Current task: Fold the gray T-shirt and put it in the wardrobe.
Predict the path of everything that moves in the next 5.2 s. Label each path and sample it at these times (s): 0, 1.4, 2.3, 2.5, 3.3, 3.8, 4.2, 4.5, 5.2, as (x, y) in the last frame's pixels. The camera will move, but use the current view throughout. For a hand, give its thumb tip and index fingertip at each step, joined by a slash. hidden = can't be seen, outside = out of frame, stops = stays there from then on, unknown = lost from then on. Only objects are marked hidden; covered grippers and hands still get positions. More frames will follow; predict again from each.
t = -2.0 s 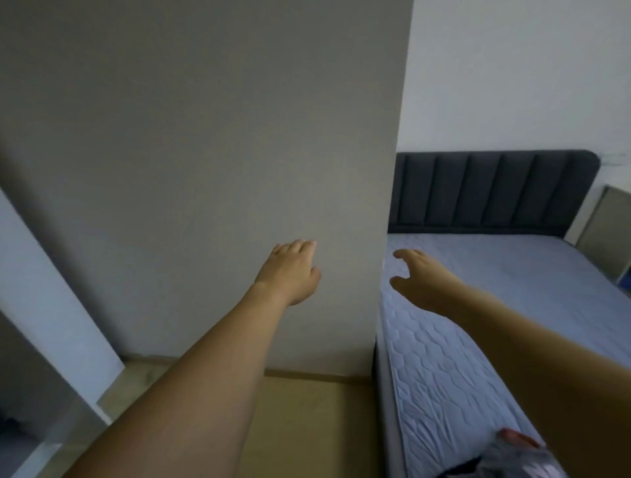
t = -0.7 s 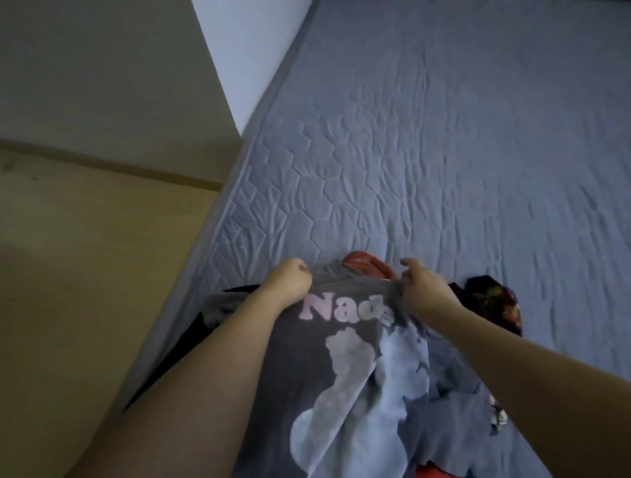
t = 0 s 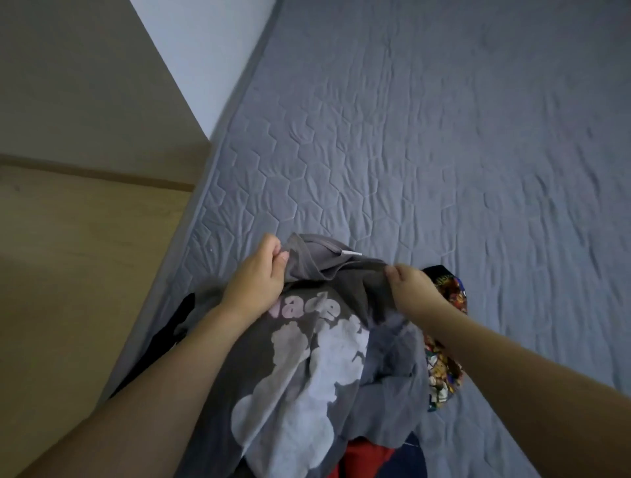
gray printed T-shirt: (311, 365) hidden outside outside outside outside outside outside outside
left hand: (284, 251)/(277, 258) outside (484, 387)/(462, 382) (497, 369)/(476, 357) (550, 306)/(534, 290) (575, 314)/(563, 287) outside outside outside

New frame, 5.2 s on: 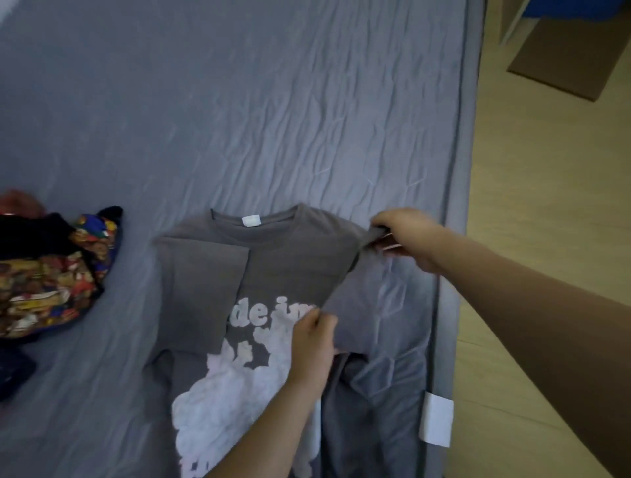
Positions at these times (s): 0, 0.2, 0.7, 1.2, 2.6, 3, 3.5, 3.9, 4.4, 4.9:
gray printed T-shirt: (261, 345) (259, 334) (251, 349) (250, 346) (252, 410) (232, 331) (258, 297) (265, 295) (258, 306) (263, 337)
left hand: (331, 319)/(335, 326) (266, 340)/(273, 340) (207, 257)/(206, 250) (188, 252)/(190, 241) outside (106, 337)/(130, 335) (175, 281)/(156, 293) (158, 311)/(152, 327) (146, 335)/(146, 350) (157, 289)/(147, 291)
right hand: (369, 220)/(369, 229) (303, 248)/(308, 251) (304, 244)/(319, 215) (314, 243)/(313, 230) outside (375, 324)/(360, 327) (319, 269)/(339, 257) (356, 261)/(376, 281) (344, 323)/(352, 328) (345, 268)/(358, 278)

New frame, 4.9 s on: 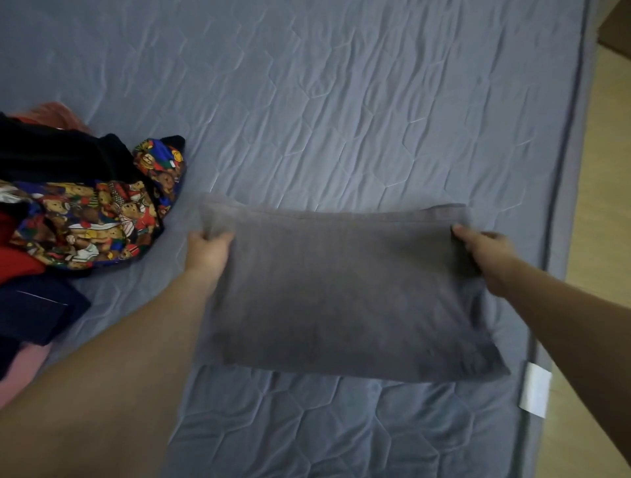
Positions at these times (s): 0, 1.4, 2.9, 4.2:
gray printed T-shirt: (350, 294) (351, 285) (411, 285) (378, 264)
left hand: (231, 232)/(214, 235) (242, 207)/(240, 199) (461, 210)/(427, 212) (391, 364)/(411, 314)
right hand: (451, 227)/(460, 240) (209, 358)/(224, 316) (434, 324)/(450, 319) (457, 287)/(469, 287)

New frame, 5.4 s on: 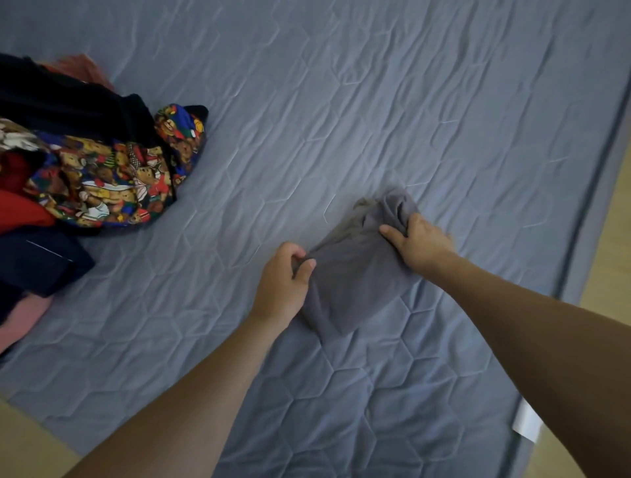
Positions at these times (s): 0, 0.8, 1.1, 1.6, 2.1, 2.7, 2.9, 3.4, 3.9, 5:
gray printed T-shirt: (355, 268) (363, 258) (259, 218) hidden hidden hidden hidden hidden hidden hidden
left hand: (310, 259)/(302, 258) (355, 203)/(341, 218) (229, 124)/(247, 168) unknown
right hand: (385, 221)/(408, 230) (385, 247)/(390, 241) (315, 141)/(333, 135) unknown

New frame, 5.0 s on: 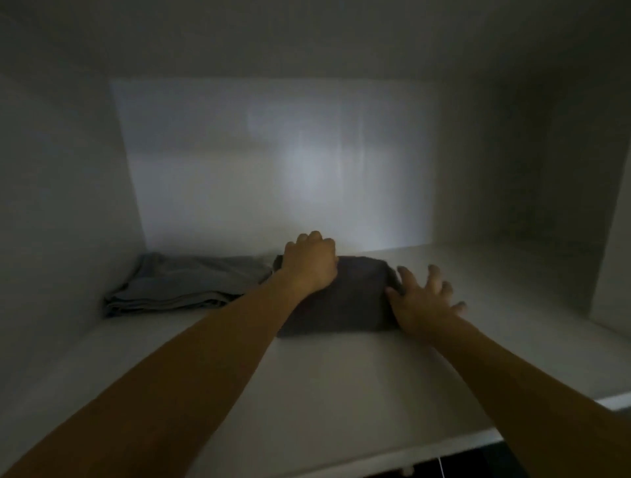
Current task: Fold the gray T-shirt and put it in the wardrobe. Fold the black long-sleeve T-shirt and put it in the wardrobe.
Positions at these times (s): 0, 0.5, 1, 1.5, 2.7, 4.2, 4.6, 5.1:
gray printed T-shirt: (345, 296) (357, 264) (325, 254) (322, 257) (358, 259) hidden hidden hidden
left hand: (332, 256)/(328, 254) (353, 276)/(341, 264) (310, 260)/(296, 252) (311, 264)/(299, 257) outside unknown
right hand: (391, 286)/(399, 265) (378, 267)/(385, 254) (336, 259)/(336, 254) (331, 257)/(335, 253) outside unknown

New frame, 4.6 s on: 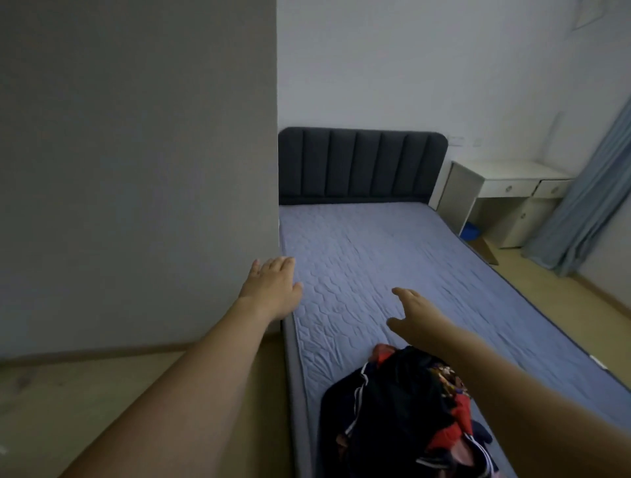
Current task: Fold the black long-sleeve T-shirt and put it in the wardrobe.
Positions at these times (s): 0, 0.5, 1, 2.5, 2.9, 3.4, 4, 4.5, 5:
black long-sleeve shirt with bear-print sleeve: (399, 404) (399, 404) (408, 398) (502, 354) (503, 400) (494, 402) (553, 434) (475, 347) (460, 371)
left hand: (299, 280)/(292, 253) (395, 313)/(379, 299) (447, 346)/(435, 341) (584, 324)/(582, 327) (549, 361)/(529, 357) (570, 401)/(535, 384) (588, 410)/(572, 408) (484, 316)/(469, 307) (542, 389)/(509, 391)
right hand: (385, 318)/(394, 287) (494, 312)/(484, 290) (485, 342)/(480, 335) (581, 290)/(588, 294) (576, 331)/(575, 328) (588, 347)/(588, 347) outside (547, 297)/(549, 289) (563, 387)/(562, 363)

